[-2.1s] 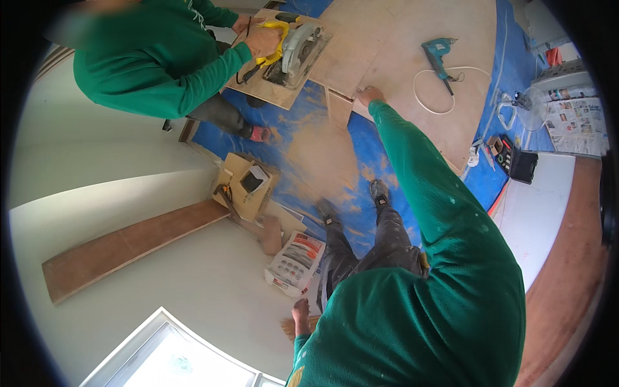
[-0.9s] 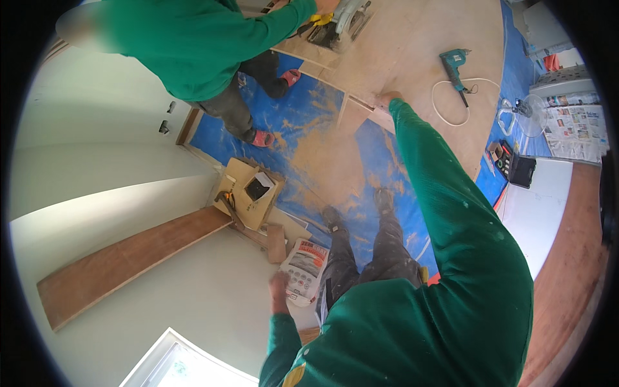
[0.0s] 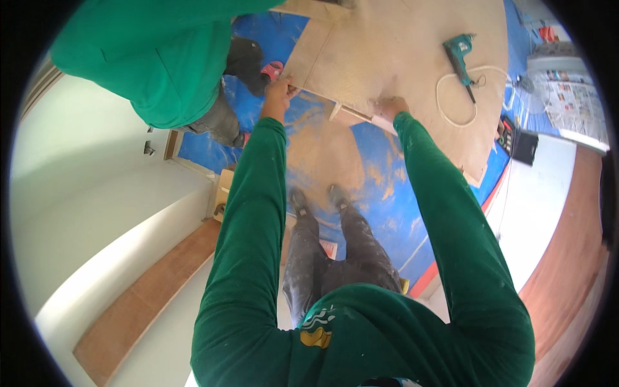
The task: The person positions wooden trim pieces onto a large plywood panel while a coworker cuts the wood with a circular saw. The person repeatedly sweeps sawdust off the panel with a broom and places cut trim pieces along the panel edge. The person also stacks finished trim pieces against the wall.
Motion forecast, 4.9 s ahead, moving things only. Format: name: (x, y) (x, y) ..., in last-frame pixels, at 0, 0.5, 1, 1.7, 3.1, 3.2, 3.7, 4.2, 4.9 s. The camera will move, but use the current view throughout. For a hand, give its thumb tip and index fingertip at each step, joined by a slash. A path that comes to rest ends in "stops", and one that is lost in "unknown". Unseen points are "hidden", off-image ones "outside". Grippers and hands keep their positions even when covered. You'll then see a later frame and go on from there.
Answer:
long narrow plywood strip: (306, 53) (321, 38) (338, 24) outside stops
left hand: (290, 71)/(288, 68) (299, 71)/(299, 69) (309, 76)/(302, 66) (313, 70)/(314, 66) (315, 69)/(315, 71) (316, 69)/(315, 71) (316, 70)/(316, 71) (315, 70)/(315, 71) (314, 46)/(307, 57)
right hand: (366, 104)/(379, 103) (389, 105)/(388, 102) (384, 109)/(394, 112) (383, 99)/(393, 101) (382, 104)/(397, 106) (386, 102)/(396, 107) (384, 102)/(396, 110) (385, 104)/(399, 105) (389, 103)/(397, 106)

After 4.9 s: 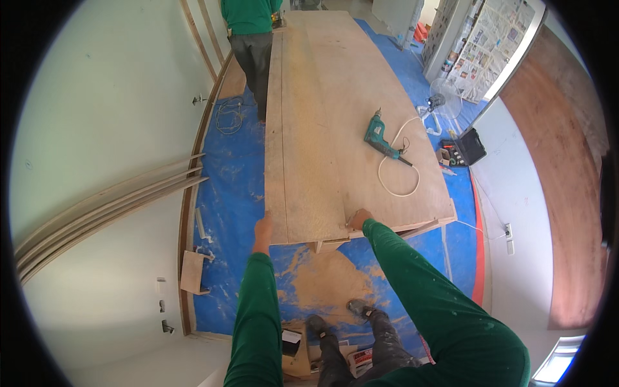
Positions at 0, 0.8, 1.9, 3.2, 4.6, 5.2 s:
long narrow plywood strip: (275, 128) (275, 125) (274, 123) (271, 216) hidden hidden
left hand: (268, 211)/(267, 221) (271, 207)/(266, 223) (269, 209)/(266, 224) (258, 254)/(256, 266) unknown
right hand: (346, 223)/(353, 221) (345, 222)/(353, 222) (341, 228)/(351, 227) (345, 231)/(350, 225) (150, 196)/(134, 188) (47, 230)/(43, 231)

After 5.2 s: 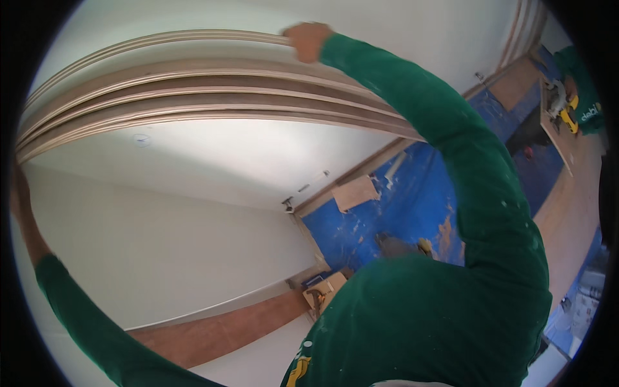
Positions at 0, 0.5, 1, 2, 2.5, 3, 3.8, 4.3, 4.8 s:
long narrow plywood strip: (198, 35) (360, 89) (179, 49) (277, 89) (345, 131) hidden hidden hidden hidden
right hand: (304, 50)/(289, 41) (233, 62)/(237, 55) (293, 55)/(279, 48) (282, 97)/(282, 80) (339, 303)/(339, 296) (400, 359)/(403, 354) outside (490, 370)/(495, 357) (486, 372)/(498, 356)

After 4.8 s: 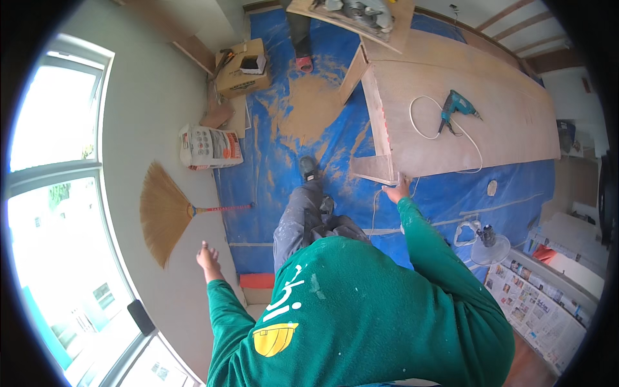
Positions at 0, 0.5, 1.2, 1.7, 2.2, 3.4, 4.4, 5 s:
straw broom with red handle: (184, 211) (184, 211) (187, 197) (347, 162) (469, 134) (504, 80) (524, 90) (534, 101)
left hand: (203, 239)/(202, 244) (176, 233)/(172, 230) (188, 207)/(187, 201) (326, 183)/(329, 174) (454, 171)/(450, 149) (463, 155)/(455, 143) (506, 154)/(504, 140) (514, 143)/(506, 120)
right hand: (383, 187)/(402, 172) (373, 224)/(387, 212) (301, 229)/(308, 207) (341, 227)/(346, 222) (437, 213)/(422, 223) (506, 131)/(500, 140) (530, 133)/(528, 134) (541, 137)/(540, 139)

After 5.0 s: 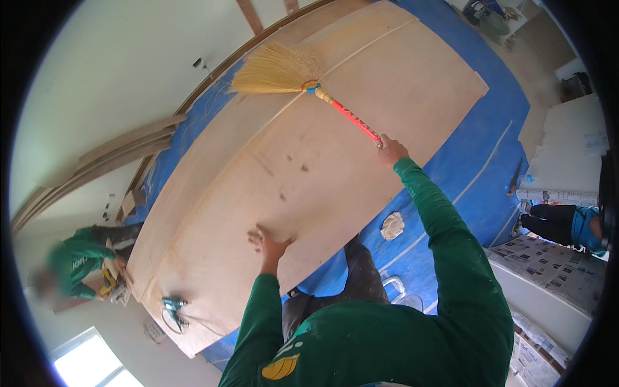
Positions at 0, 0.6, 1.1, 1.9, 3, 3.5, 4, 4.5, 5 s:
straw broom with red handle: (314, 89) (390, 30) (426, 23) (450, 32) (439, 73) (445, 86) (377, 131) (351, 147) (351, 147)
left hand: (295, 239)/(255, 225) (290, 248)/(250, 232) (289, 251)/(250, 232) (287, 249)/(250, 232) (284, 241)/(249, 224) (308, 240)/(289, 231) (304, 314)/(308, 316) (309, 326)/(315, 325) (299, 376)/(303, 372)
right hand: (377, 141)/(383, 143) (434, 77)/(437, 78) (456, 82)/(457, 85) (467, 81)/(468, 86) (454, 141)/(453, 135) (441, 155)/(445, 157) (354, 187)/(357, 179) (299, 215)/(295, 203) (267, 290)/(258, 271)

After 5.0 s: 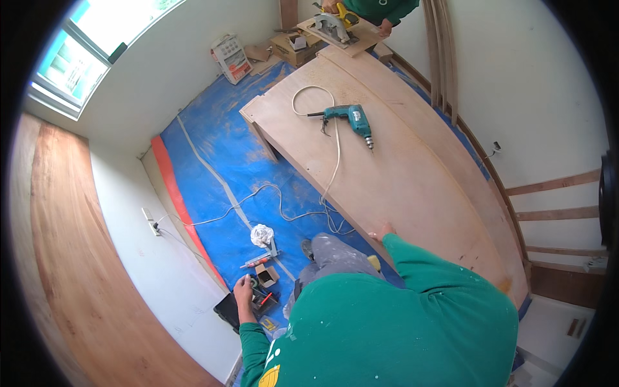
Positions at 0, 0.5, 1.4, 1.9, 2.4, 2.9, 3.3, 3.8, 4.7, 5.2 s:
left hand: (249, 274)/(250, 275) (247, 223)/(248, 226) (150, 166)/(151, 173) (170, 61)/(174, 65) (209, 33)/(210, 41) (208, 63)/(212, 68) (205, 70)/(206, 73) (184, 76)/(191, 76) (209, 53)/(208, 57) (273, 34)/(272, 40)
right hand: (368, 234)/(382, 223) (371, 250)/(383, 242) (257, 124)/(277, 130) (259, 128)/(281, 135) (247, 126)/(265, 134) (184, 129)/(181, 141) (156, 110)/(156, 113) (145, 114)/(148, 115) (175, 129)/(175, 135) (252, 130)/(252, 151)

